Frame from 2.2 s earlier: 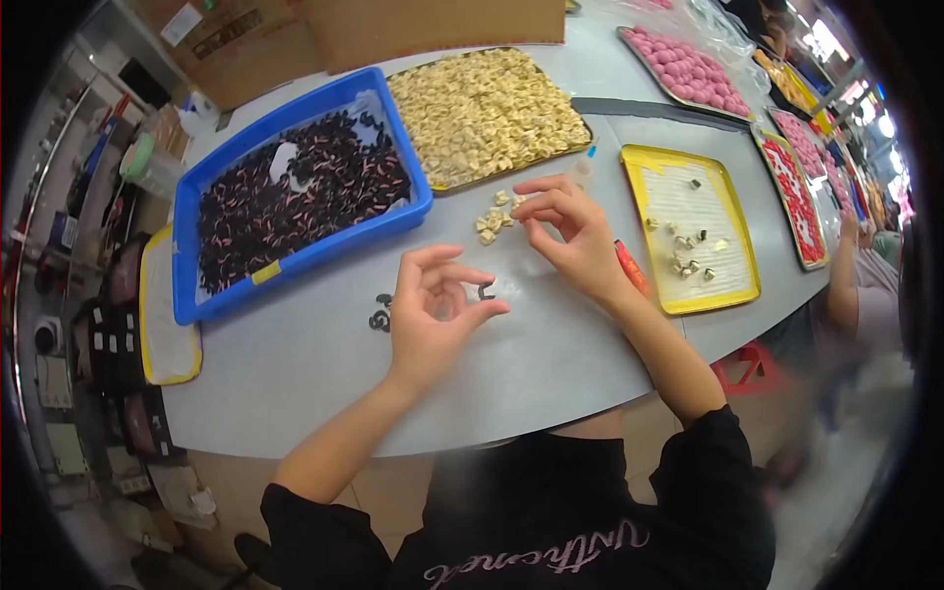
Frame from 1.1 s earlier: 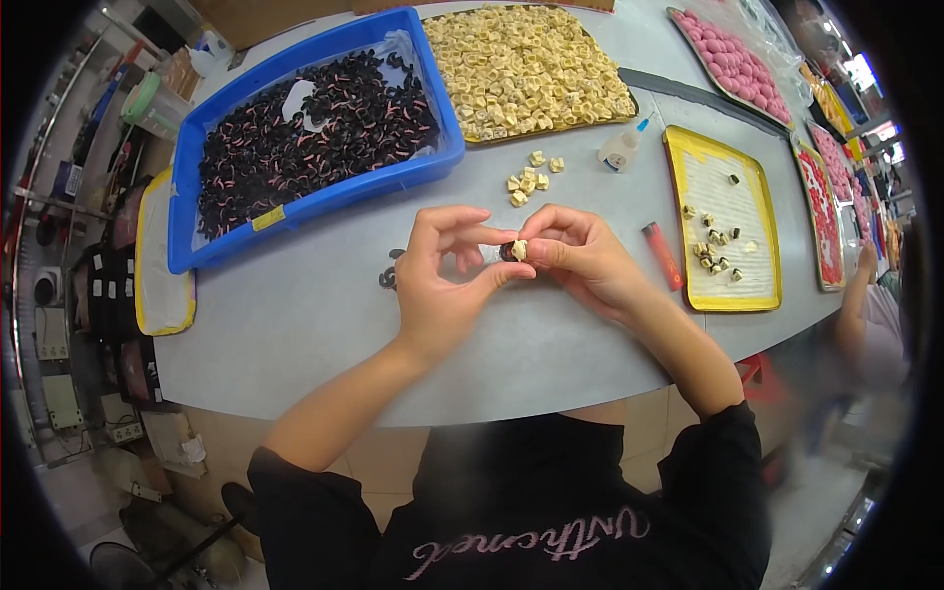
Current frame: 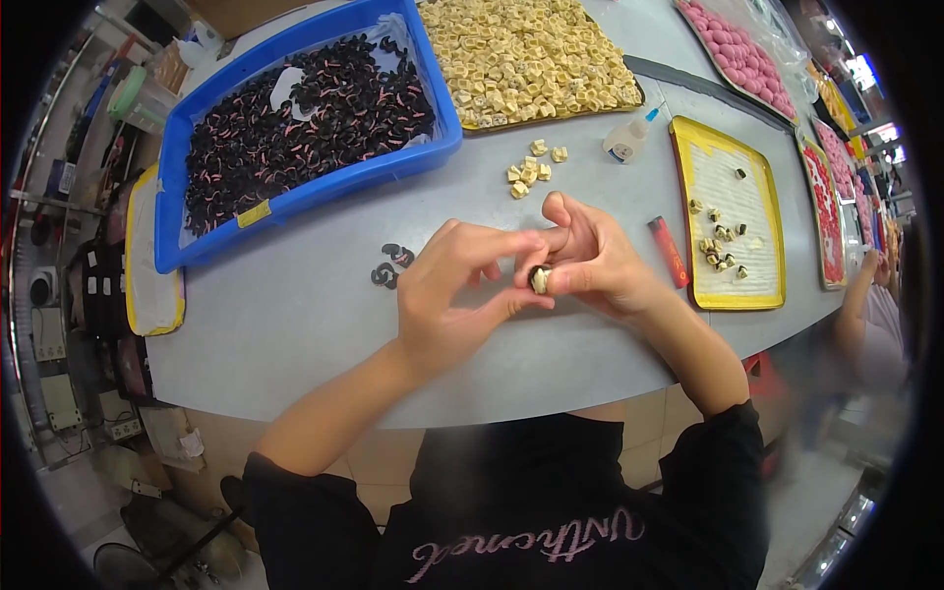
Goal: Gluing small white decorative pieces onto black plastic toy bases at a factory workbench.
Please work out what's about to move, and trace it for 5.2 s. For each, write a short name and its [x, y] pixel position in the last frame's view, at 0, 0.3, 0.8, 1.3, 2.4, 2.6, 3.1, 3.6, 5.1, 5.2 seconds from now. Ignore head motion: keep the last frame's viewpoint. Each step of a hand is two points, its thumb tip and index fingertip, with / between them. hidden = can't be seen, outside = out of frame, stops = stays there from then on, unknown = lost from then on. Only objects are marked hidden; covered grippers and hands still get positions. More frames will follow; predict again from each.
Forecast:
black C-shaped plastic toy piece: [534, 279] [553, 323] [545, 362] hidden [516, 305] [515, 297] [518, 278] [512, 267] [549, 313] [550, 313]
small cream toy face piece: [541, 280] [560, 327] [553, 361] [549, 363] [523, 303] [522, 296] [525, 271] [524, 266] [560, 311] [561, 312]
left hand: [534, 287]/[517, 232] [537, 314]/[556, 304] [562, 382]/[549, 347] [562, 384]/[544, 350] [506, 313]/[511, 283] [516, 307]/[513, 278] [519, 292]/[519, 257] [510, 279]/[520, 256] [537, 331]/[545, 308] [538, 333]/[545, 310]
right hand: [548, 275]/[544, 222] [573, 339]/[576, 243] [564, 383]/[572, 275] [561, 384]/[572, 281] [539, 299]/[539, 260] [541, 288]/[539, 258] [546, 265]/[533, 254] [530, 293]/[535, 241] [560, 320]/[558, 293] [561, 321]/[559, 294]

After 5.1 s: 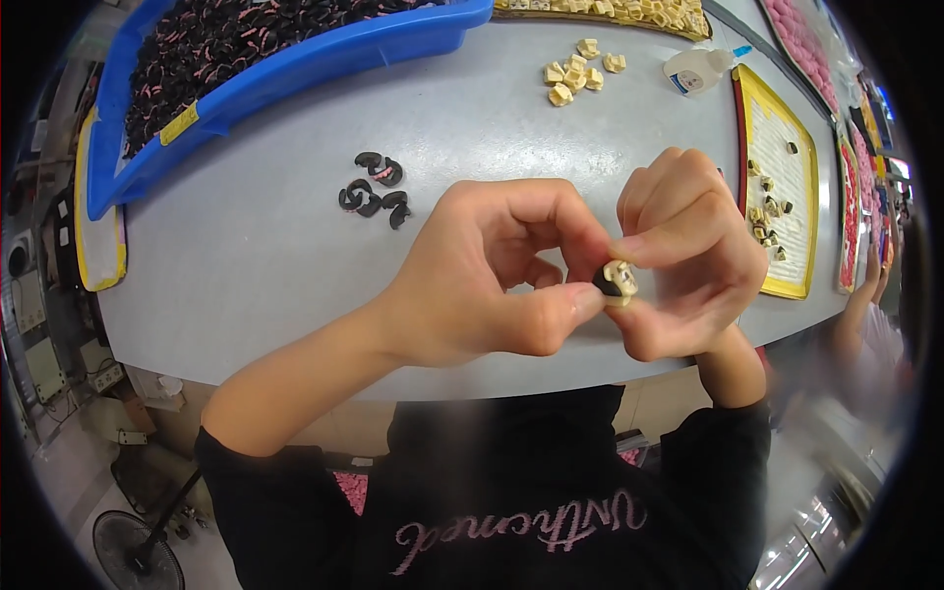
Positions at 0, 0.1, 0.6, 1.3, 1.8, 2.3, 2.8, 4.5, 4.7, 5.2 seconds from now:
black C-shaped plastic toy piece: [605, 280] [606, 282] [605, 245] [599, 191] [607, 208] [595, 205] [593, 205] [588, 190] [593, 163] [618, 132]
small cream toy face piece: [621, 280] [623, 283] [629, 269] [581, 180] [588, 202] [580, 204] [576, 203] [563, 187] [570, 187] [570, 192]
left hand: [585, 305]/[598, 272] [587, 310]/[599, 275] [603, 284]/[625, 247] [570, 215]/[572, 158] [565, 225]/[591, 177] [563, 210]/[591, 181] [560, 215]/[586, 184] [560, 217]/[568, 160] [568, 213]/[581, 166] [559, 210]/[585, 169]
right hand: [614, 291]/[625, 255] [616, 293]/[627, 257] [629, 282]/[625, 235] [613, 208]/[621, 168] [612, 220]/[627, 180] [609, 217]/[618, 178] [608, 217]/[608, 179] [609, 204]/[601, 171] [620, 190]/[610, 145] [662, 152]/[622, 115]

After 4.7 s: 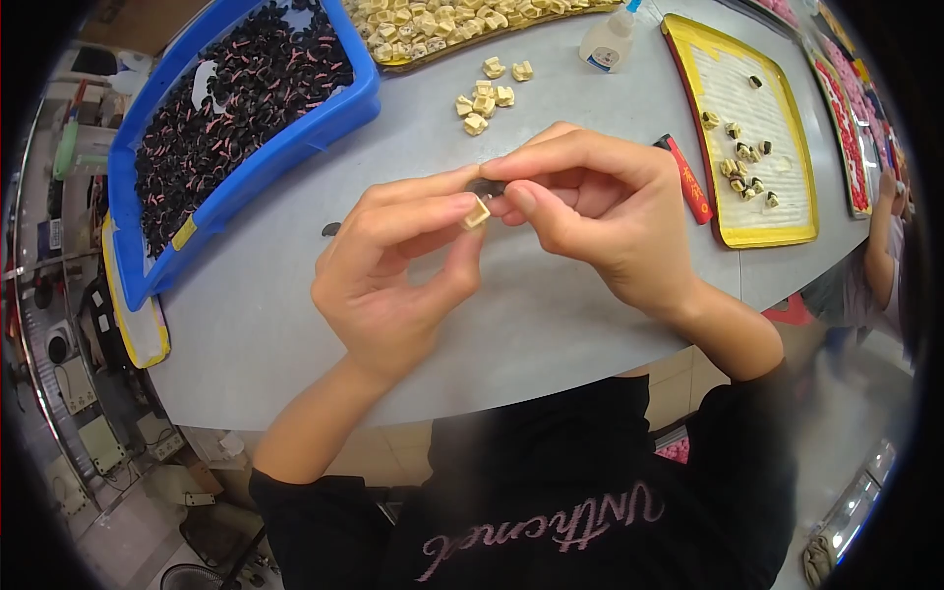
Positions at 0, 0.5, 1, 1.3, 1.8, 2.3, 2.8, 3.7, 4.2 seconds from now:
black C-shaped plastic toy piece: [485, 187] [505, 150] [491, 171] [488, 187] [490, 196] [480, 201] [479, 221] [494, 237] [484, 242]
small cream toy face piece: [475, 214] [482, 217] [507, 246] stops
left hand: [482, 236]/[467, 197] [482, 234]/[472, 198] [451, 207]/[439, 162] [458, 215]/[463, 174] [474, 215]/[473, 174] [478, 219]/[471, 176] [476, 238]/[476, 209] [495, 259]/[492, 218] [484, 263]/[480, 225]
right hand: [521, 202]/[495, 166] [550, 152]/[510, 130] [532, 159]/[489, 156] [526, 179]/[481, 174] [514, 187]/[475, 179] [670, 45]/[688, 16] [591, 68]/[607, 39] [659, 38]/[602, 25] [655, 29]/[605, 29]

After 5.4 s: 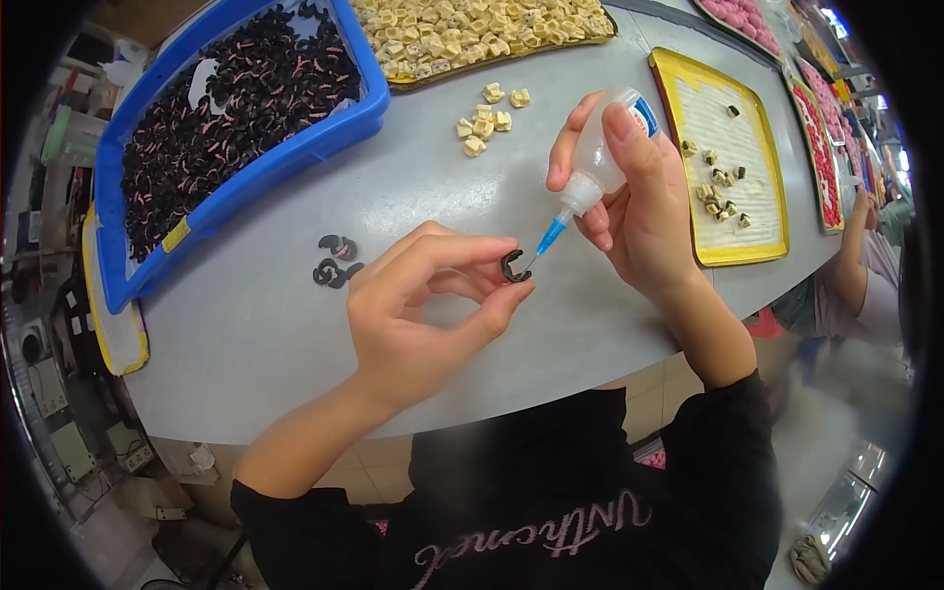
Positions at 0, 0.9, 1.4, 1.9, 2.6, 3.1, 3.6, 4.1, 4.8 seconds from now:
black C-shaped plastic toy piece: [510, 267] [510, 268] [511, 269] [508, 268] [509, 269] [507, 266] [490, 250] [473, 228] [440, 208]
small cream toy face piece: [503, 265] [503, 265] [503, 265] [503, 265] [503, 265] [503, 265] [503, 265] [503, 265] [501, 236]
clear glue bottle with blue nozzle: [606, 150] [600, 152] [607, 151] [610, 148] [615, 141] [618, 137] [615, 63] [576, 81] [577, 88]
left hand: [514, 291]/[509, 243] [513, 290]/[512, 245] [512, 290]/[511, 245] [513, 290]/[509, 246] [516, 293]/[511, 245] [514, 291]/[508, 243] [497, 277]/[493, 230] [479, 253]/[471, 210] [454, 232]/[436, 190]

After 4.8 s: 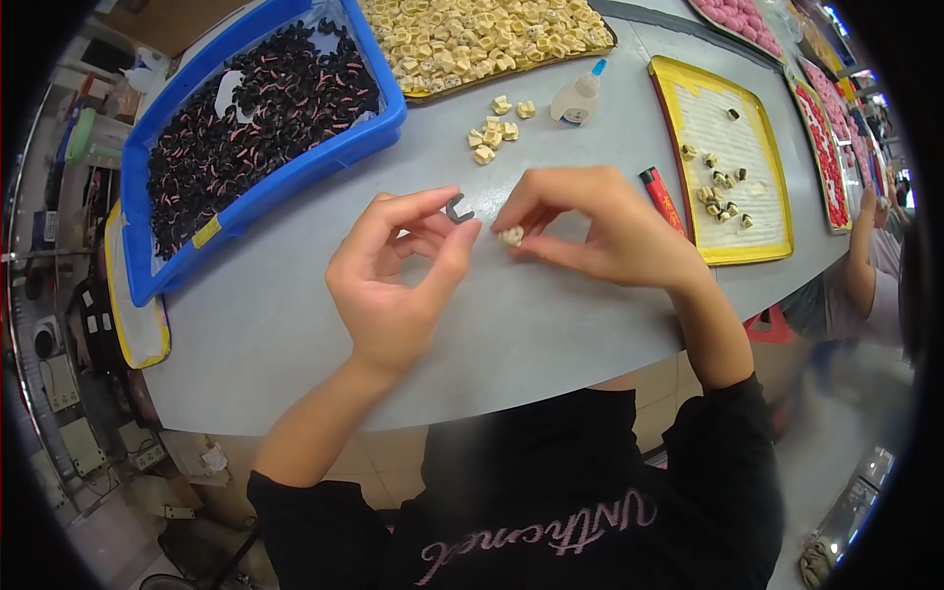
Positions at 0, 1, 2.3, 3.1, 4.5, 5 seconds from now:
black C-shaped plastic toy piece: [454, 209] [478, 225] [511, 261] [528, 307] [492, 244] [490, 254]
small cream toy face piece: [510, 236] [491, 214] [517, 258] [533, 306] [492, 232] [487, 243]
left hand: [467, 232]/[451, 194] [488, 243]/[476, 203] [489, 272]/[495, 240] [515, 313]/[513, 298] [492, 264]/[484, 223] [486, 267]/[487, 239]
right hand: [533, 249]/[521, 227] [523, 229]/[518, 209] [527, 266]/[528, 219] [547, 318]/[547, 223] [518, 221]/[519, 211] [515, 242]/[514, 214]

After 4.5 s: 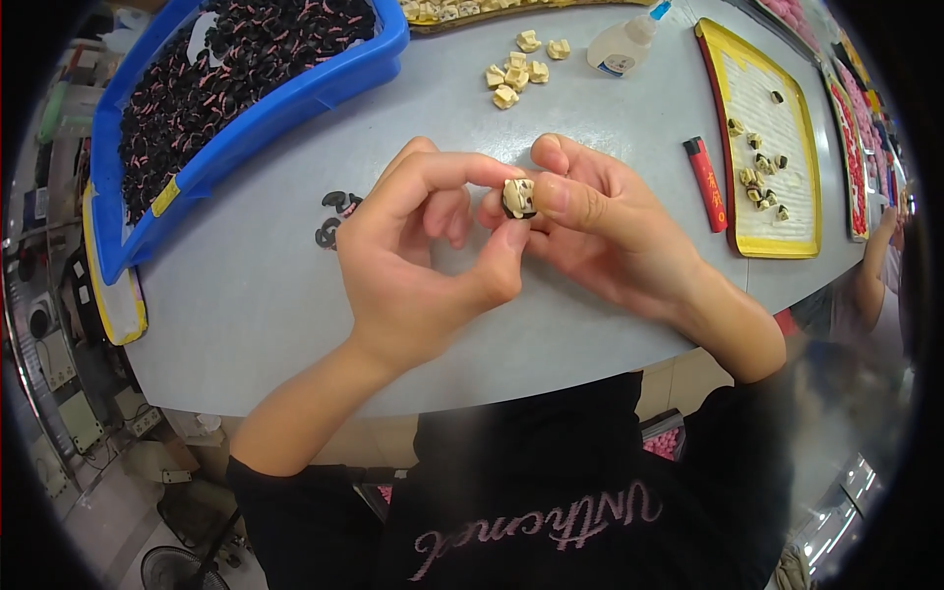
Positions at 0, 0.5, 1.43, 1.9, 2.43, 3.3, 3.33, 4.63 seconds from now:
black C-shaped plastic toy piece: [513, 209] [510, 222] [516, 226] [511, 248] hidden hidden hidden [496, 273]
small cream toy face piece: [519, 196] [515, 209] [528, 212] [530, 247] [550, 359] [545, 421] [544, 421] [506, 263]
left hand: [511, 234]/[505, 181] [504, 238]/[508, 202] [508, 245]/[515, 199] [506, 270]/[505, 217] [556, 381]/[545, 326] [567, 438]/[541, 403] [568, 437]/[541, 401] [503, 298]/[501, 247]
right hand: [553, 184]/[550, 169] [550, 212]/[540, 172] [575, 215]/[554, 179] [561, 258]/[569, 179] [582, 391]/[616, 219] [568, 435]/[602, 291] [568, 435]/[602, 291] [529, 271]/[560, 219]

